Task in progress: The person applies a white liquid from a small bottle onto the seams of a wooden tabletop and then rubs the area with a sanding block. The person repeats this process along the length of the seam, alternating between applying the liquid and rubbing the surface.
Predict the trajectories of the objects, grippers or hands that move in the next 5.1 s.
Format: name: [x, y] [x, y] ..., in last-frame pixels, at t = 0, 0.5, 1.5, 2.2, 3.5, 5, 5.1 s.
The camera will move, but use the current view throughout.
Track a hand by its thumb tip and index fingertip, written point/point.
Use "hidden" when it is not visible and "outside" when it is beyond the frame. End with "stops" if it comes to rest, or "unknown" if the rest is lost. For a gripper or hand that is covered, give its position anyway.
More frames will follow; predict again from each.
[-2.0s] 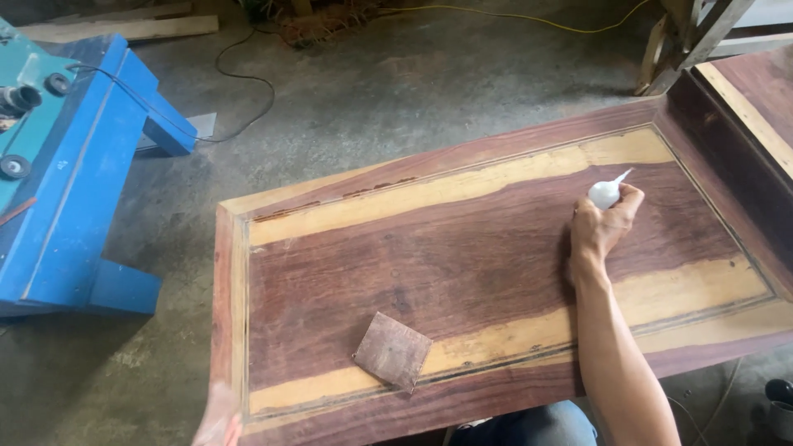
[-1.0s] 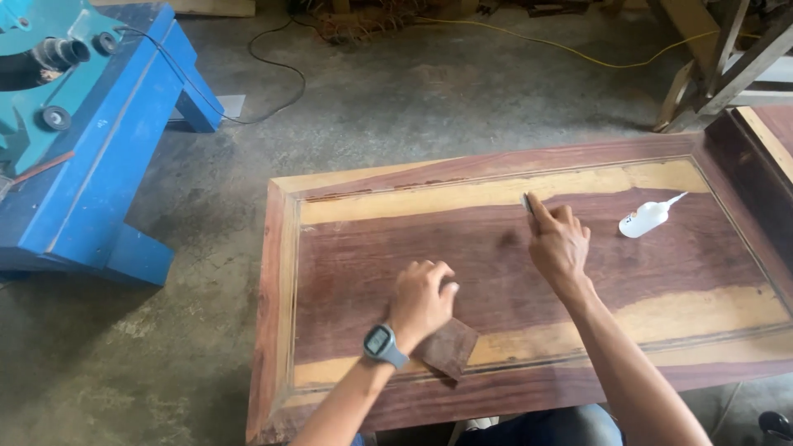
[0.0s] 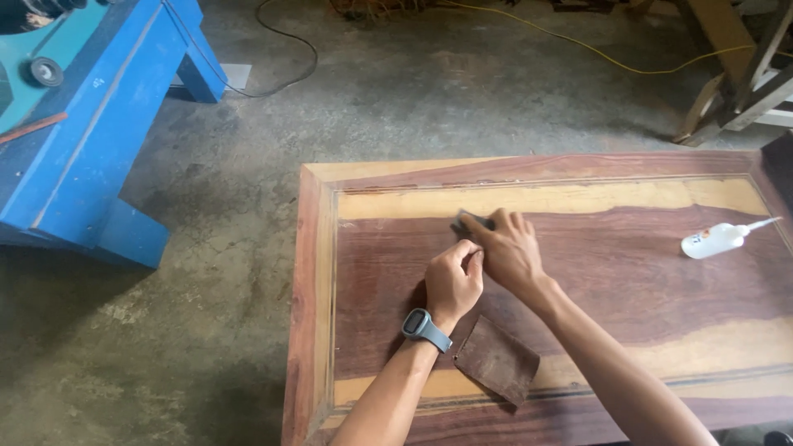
small white glue bottle with nozzle: [714, 240] [714, 240] [714, 240] [714, 240] [711, 229] [482, 191] [482, 190]
small gray folded sandpaper piece: [471, 222] [444, 206] [440, 208] [461, 254] [395, 249] stops
left hand: [479, 254]/[481, 254] [405, 229]/[413, 226] [396, 230]/[402, 227] [456, 257]/[470, 251] [374, 222]/[376, 229] [379, 217]/[379, 221] [379, 217]/[379, 221]
right hand: [477, 242]/[464, 220] [454, 217]/[434, 204] [451, 220]/[430, 204] [470, 271]/[464, 249] [684, 218]/[720, 223] [467, 185]/[478, 190] [468, 186]/[478, 190]

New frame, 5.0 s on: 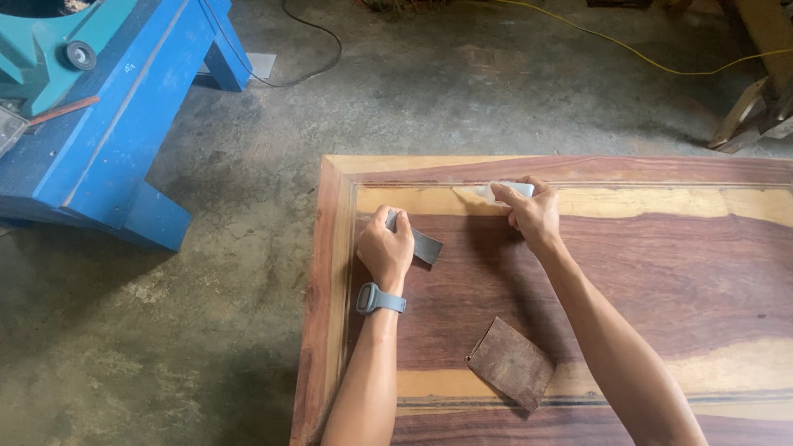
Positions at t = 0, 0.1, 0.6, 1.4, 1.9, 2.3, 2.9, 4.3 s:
small white glue bottle with nozzle: [508, 192] [509, 191] [495, 191] [505, 199] [519, 233] [519, 241] stops
small gray folded sandpaper piece: [420, 244] [419, 244] [420, 244] [419, 231] [424, 224] [425, 225] [419, 220] [427, 231]
left hand: [401, 214]/[400, 218] [401, 214]/[400, 218] [401, 214]/[400, 218] [398, 216]/[394, 206] [405, 219]/[403, 219] [403, 225]/[401, 232] [399, 215]/[395, 215] [411, 235]/[414, 218]
right hand: [493, 185]/[504, 191] [493, 186]/[504, 190] [481, 186]/[490, 190] [496, 207]/[514, 189] [493, 249]/[507, 225] [485, 285]/[514, 237] [433, 228]/[423, 209] [453, 276]/[444, 249]

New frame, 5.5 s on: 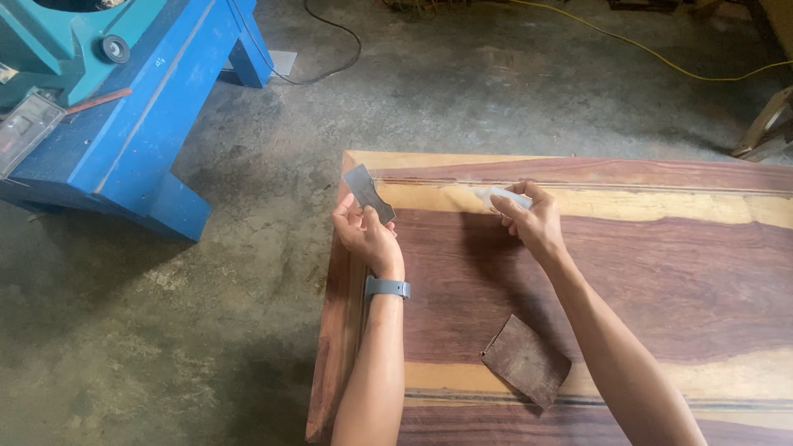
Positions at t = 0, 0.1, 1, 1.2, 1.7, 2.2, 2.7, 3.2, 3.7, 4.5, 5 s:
small white glue bottle with nozzle: [507, 199] [503, 200] [507, 195] [511, 215] [490, 237] [502, 240] [502, 240] [479, 238] [518, 260] stops
small gray folded sandpaper piece: [369, 195] [368, 195] [367, 194] [381, 190] [472, 252] [574, 314] [639, 246] [613, 252] [641, 223] [605, 197] [610, 182]
left hand: [367, 211]/[352, 199] [366, 211]/[351, 199] [368, 212]/[352, 199] [378, 205]/[362, 194] [452, 244]/[450, 252] [562, 303]/[552, 315] [509, 271]/[522, 273] [489, 254]/[469, 231] [533, 277]/[511, 254] stops
right hand: [494, 199]/[504, 195] [491, 198]/[501, 195] [493, 206]/[503, 189] [488, 235]/[500, 206] [468, 257]/[486, 219] [558, 350]/[589, 288] [624, 286]/[629, 245] [602, 281]/[614, 250] [628, 243]/[626, 217] [598, 221]/[592, 193] [606, 215]/[593, 186]

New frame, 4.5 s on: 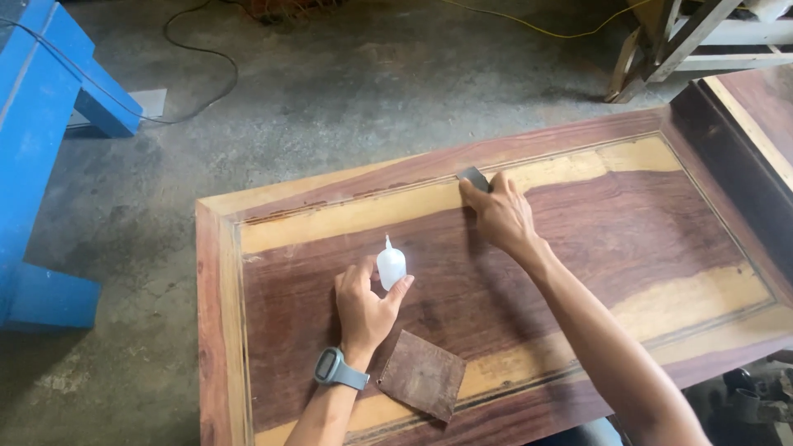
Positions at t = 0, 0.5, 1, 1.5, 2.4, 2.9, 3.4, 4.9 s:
small white glue bottle with nozzle: [392, 268] [391, 266] [388, 271] [391, 269] [392, 269] [393, 266] [393, 267] [367, 189]
small gray folded sandpaper piece: [475, 180] [475, 164] [468, 166] [472, 193] [462, 198] [453, 186] [423, 197] [533, 157]
left hand: [412, 279]/[385, 264] [413, 280]/[387, 266] [411, 281]/[385, 269] [412, 281]/[387, 270] [415, 281]/[388, 269] [414, 280]/[388, 267] [413, 279]/[387, 266] [370, 204]/[370, 176]
right hand: [474, 204]/[463, 178] [479, 196]/[461, 171] [470, 189]/[460, 165] [486, 220]/[470, 191] [479, 219]/[462, 194] [474, 210]/[457, 186] [448, 220]/[427, 197] [529, 177]/[541, 151]

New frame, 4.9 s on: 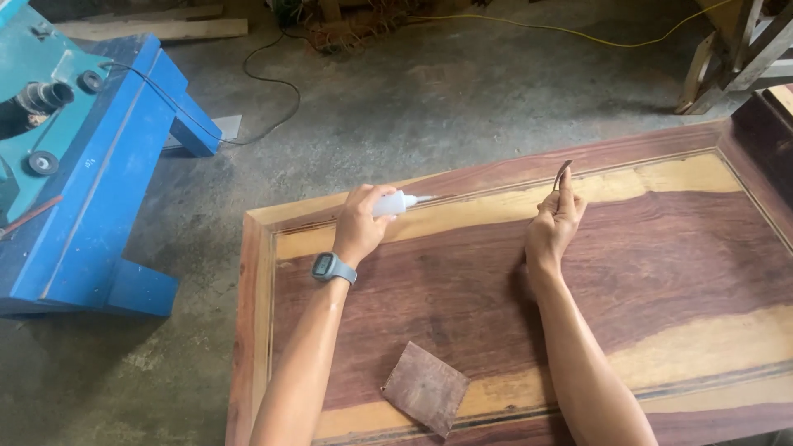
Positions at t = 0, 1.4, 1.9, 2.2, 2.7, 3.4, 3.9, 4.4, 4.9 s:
small white glue bottle with nozzle: [390, 204] [400, 204] [403, 204] [401, 204] [401, 205] [395, 207] [377, 226] [385, 231] [386, 229]
small gray folded sandpaper piece: [560, 175] [562, 175] [563, 174] [561, 175] [561, 174] [559, 175] [524, 184] [493, 224] [496, 204]
left hand: [394, 218]/[393, 192] [394, 215]/[402, 193] [395, 215]/[404, 193] [394, 215]/[404, 192] [395, 216]/[403, 194] [393, 218]/[398, 195] [388, 231]/[361, 210] [399, 238]/[375, 219] [400, 237]/[377, 219]
right hand: [556, 195]/[569, 169] [557, 194]/[570, 171] [556, 193]/[569, 170] [556, 194]/[570, 171] [556, 194]/[569, 171] [552, 193]/[564, 169] [521, 201]/[529, 175] [503, 236]/[490, 217] [506, 221]/[487, 205]

